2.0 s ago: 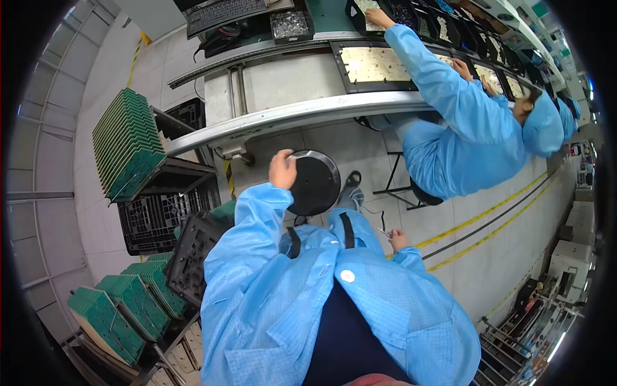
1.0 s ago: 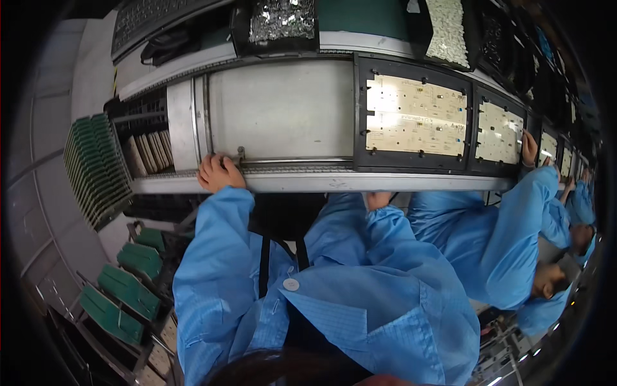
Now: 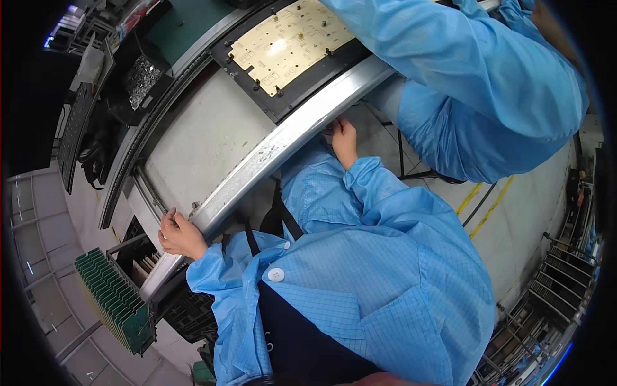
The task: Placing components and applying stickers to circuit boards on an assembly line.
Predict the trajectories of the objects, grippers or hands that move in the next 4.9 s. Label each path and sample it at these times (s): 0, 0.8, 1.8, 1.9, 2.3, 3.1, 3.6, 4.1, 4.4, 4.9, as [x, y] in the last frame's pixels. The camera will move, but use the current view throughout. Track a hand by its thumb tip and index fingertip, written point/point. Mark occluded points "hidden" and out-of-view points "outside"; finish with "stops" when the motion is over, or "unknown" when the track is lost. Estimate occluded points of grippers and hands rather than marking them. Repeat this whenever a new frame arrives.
left hand: [177, 214]/[173, 210] [170, 211]/[169, 209] [186, 213]/[184, 211] [186, 214]/[185, 212] [187, 214]/[186, 213] [188, 214]/[187, 212] [188, 214]/[187, 212] [188, 214]/[187, 213] [184, 214]/[184, 211] [168, 211]/[171, 208]

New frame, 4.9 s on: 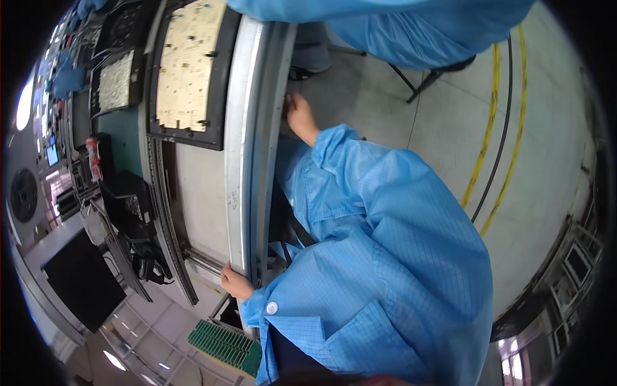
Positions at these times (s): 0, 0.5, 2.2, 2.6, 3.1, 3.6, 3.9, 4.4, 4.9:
black PCB carrier tray: hidden hidden [373, 348] [317, 371] [221, 298] [208, 224] [208, 220] stops
left hand: [225, 268]/[229, 263] [222, 269]/[225, 267] [392, 380]/[392, 377] outside [289, 375]/[266, 358] [227, 293]/[235, 284] [226, 284]/[239, 283] [229, 284]/[236, 281] [228, 277]/[237, 278]
right hand: [287, 95]/[288, 102] [277, 98]/[278, 100] [310, 171]/[306, 176] [310, 329]/[293, 326] [208, 261]/[188, 242] [200, 181]/[182, 163] [203, 177]/[184, 161] [200, 175]/[182, 161] [198, 173]/[184, 155]

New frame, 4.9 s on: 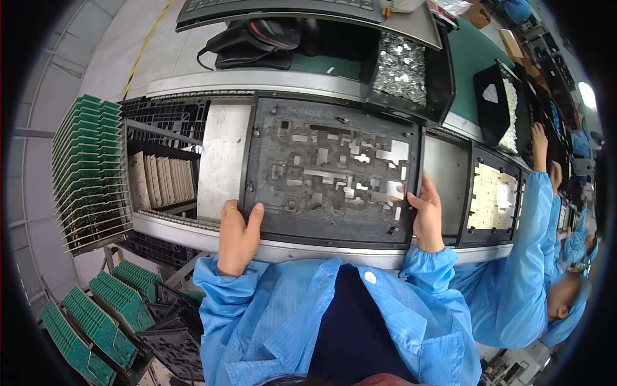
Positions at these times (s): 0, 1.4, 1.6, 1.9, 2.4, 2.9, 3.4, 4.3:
cream and green circuit board: hidden hidden hidden hidden [87, 255] [89, 250] [65, 301] [329, 158]
black bin of metal terminals: [409, 71] [423, 92] [417, 82] [414, 63] [423, 64] stops
right hand: [408, 192]/[418, 166] [455, 86]/[464, 71] [453, 69]/[464, 55] [440, 63]/[457, 54] [427, 143]/[428, 151] [425, 148]/[418, 142] [447, 149]/[444, 135] [404, 156]/[409, 125]

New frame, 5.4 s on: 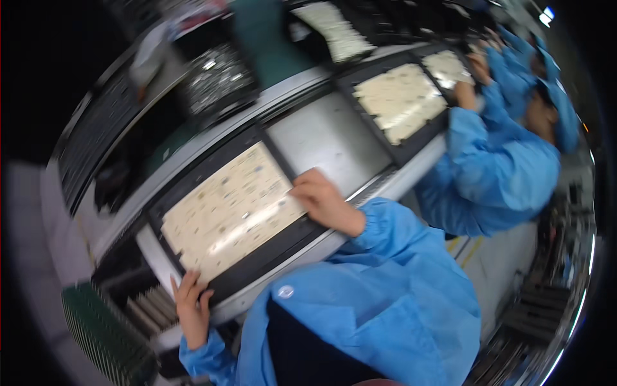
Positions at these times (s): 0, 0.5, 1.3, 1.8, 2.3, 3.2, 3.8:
left hand: [207, 295]/[203, 286] [192, 284]/[194, 279] [197, 268]/[190, 263] [171, 235]/[161, 230] [173, 227]/[169, 222] [169, 216]/[169, 210] [175, 244]/[170, 234]
right hand: [299, 197]/[292, 192] [291, 223]/[300, 218] [305, 178]/[305, 174] [277, 136]/[267, 122] [254, 137]/[256, 126] [210, 101]/[215, 86] [211, 92]/[212, 85]

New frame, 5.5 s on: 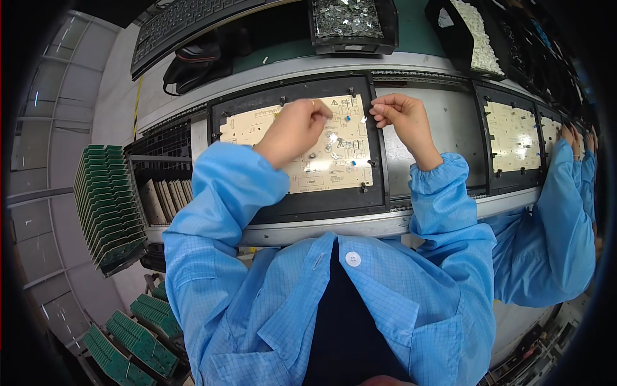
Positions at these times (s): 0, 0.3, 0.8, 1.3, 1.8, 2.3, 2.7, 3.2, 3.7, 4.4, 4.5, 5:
left hand: [323, 121]/[324, 118] [339, 101]/[339, 98] [340, 98]/[337, 98] [341, 117]/[343, 110] [336, 138]/[339, 136] [331, 101]/[333, 100] [340, 99]/[342, 100] [340, 101]/[339, 100] [342, 114]/[339, 108] [332, 129]/[339, 124] [330, 129]/[338, 124] [339, 133]/[342, 131]
right hand: [376, 105]/[372, 102] [386, 95]/[383, 93] [386, 95]/[383, 91] [377, 106]/[373, 98] [361, 96]/[366, 85] [366, 101]/[368, 94] [367, 122]/[370, 116] [368, 117]/[370, 113] [380, 98]/[377, 98] [370, 95]/[368, 89] [368, 95]/[367, 88] [362, 137]/[362, 134]

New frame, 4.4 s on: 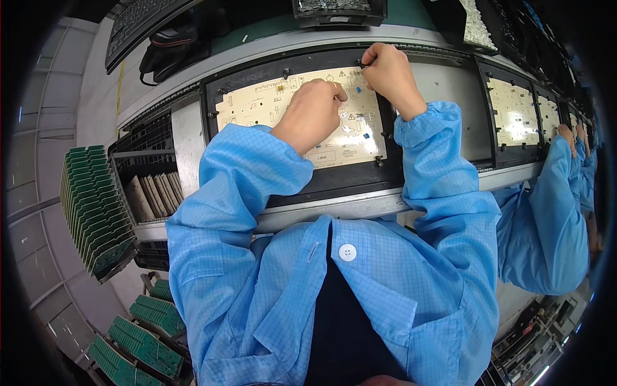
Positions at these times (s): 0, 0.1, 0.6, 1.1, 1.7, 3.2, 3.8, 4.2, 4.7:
left hand: [335, 103]/[341, 98] [332, 102]/[340, 98] [342, 106]/[345, 104] [360, 119]/[359, 114] [343, 112]/[341, 106] [360, 114]/[360, 108] [367, 119]/[367, 110] [347, 119]/[348, 113] [324, 13]/outside
right hand: [371, 68]/[369, 62] [370, 67]/[368, 60] [366, 111]/[366, 108] [393, 89]/[391, 89] [379, 110]/[376, 103] [402, 99]/[401, 98] [396, 104]/[393, 101] [388, 114]/[386, 105] [389, 112]/[385, 104]

